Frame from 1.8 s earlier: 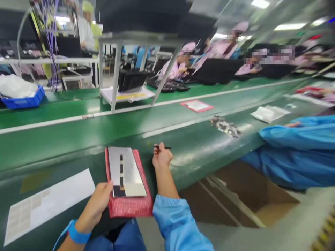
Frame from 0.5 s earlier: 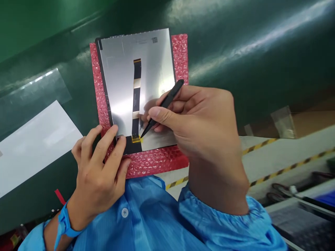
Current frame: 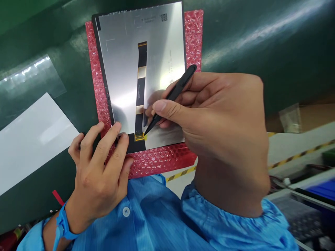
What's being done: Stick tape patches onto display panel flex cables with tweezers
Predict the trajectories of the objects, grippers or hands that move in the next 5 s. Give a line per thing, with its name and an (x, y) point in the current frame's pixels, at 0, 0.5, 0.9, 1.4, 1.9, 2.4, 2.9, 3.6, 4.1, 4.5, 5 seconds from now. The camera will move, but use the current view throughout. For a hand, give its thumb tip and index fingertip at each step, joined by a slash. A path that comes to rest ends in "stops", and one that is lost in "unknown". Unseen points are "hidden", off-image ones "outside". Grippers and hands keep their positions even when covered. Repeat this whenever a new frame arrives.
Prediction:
black tweezers: (171, 99) (172, 98) (173, 98) (204, 91) (209, 97) (203, 78) outside outside outside outside (92, 127)
yellow tape patch: (140, 137) (140, 137) (142, 137) (142, 152) stops
grey tape patch: hidden hidden hidden hidden hidden hidden hidden hidden hidden (3, 189) (84, 168)
left hand: (125, 156)/(128, 138) (126, 158)/(130, 142) (126, 158)/(137, 141) (127, 158)/(141, 138) (129, 160)/(141, 137) unknown
right hand: (146, 104)/(158, 102) (146, 106)/(158, 102) (143, 102)/(158, 101) (174, 90)/(189, 95) (190, 86)/(200, 96) (242, 17)/(213, 58) unknown

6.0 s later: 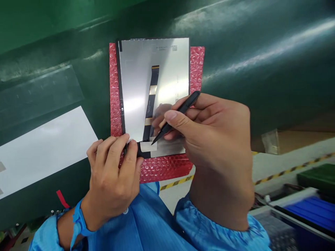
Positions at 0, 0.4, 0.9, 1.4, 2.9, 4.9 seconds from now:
black tweezers: (176, 117) (176, 118) (176, 117) (176, 117) (169, 114) (159, 106)
left hand: (135, 157)/(136, 144) (135, 156)/(136, 143) (136, 159)/(142, 150) (140, 161)/(142, 150) (122, 156)/(132, 134) outside
right hand: (158, 110)/(170, 112) (158, 111)/(170, 112) (157, 111)/(170, 112) (158, 111)/(170, 113) (177, 95)/(172, 103) (162, 92)/(164, 98)

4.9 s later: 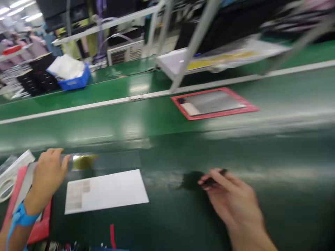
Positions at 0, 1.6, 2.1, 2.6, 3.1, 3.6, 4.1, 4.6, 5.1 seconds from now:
black tweezers: (214, 179) hidden outside (249, 196) (165, 183) (106, 175) (116, 153) (112, 154) (111, 153)
display panel with long flex cable on pink bubble wrap: (27, 195) hidden (46, 183) stops
display panel without long cable on pink bubble wrap: (215, 103) (223, 100) (199, 191) (202, 200) (178, 197) stops
right hand: (213, 171)/(217, 176) (293, 165)/(260, 165) outside (251, 185)/(258, 196) (155, 178)/(163, 180) (102, 171)/(108, 172) (111, 148)/(116, 151) (109, 151)/(112, 153) (106, 151)/(112, 152)

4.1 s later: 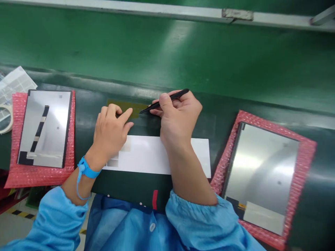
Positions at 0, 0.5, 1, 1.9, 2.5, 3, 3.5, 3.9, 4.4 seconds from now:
black tweezers: (164, 101) (161, 101) (163, 99) (275, 126) outside outside outside outside outside
display panel without long cable on pink bubble wrap: (263, 178) (263, 178) (263, 178) (263, 178) (263, 178) (311, 169) outside outside hidden
yellow tape patch: hidden (136, 116) (137, 116) (206, 142) (255, 192) (306, 181) (304, 159) outside outside
left hand: (130, 121)/(131, 109) (130, 124)/(132, 111) (130, 123)/(132, 111) (128, 117)/(133, 108) (234, 201)/(259, 194) (236, 194)/(257, 175) unknown
right hand: (160, 92)/(164, 98) (156, 95)/(161, 100) (154, 93)/(162, 98) (293, 112)/(276, 121) (323, 178)/(321, 184) outside outside outside outside

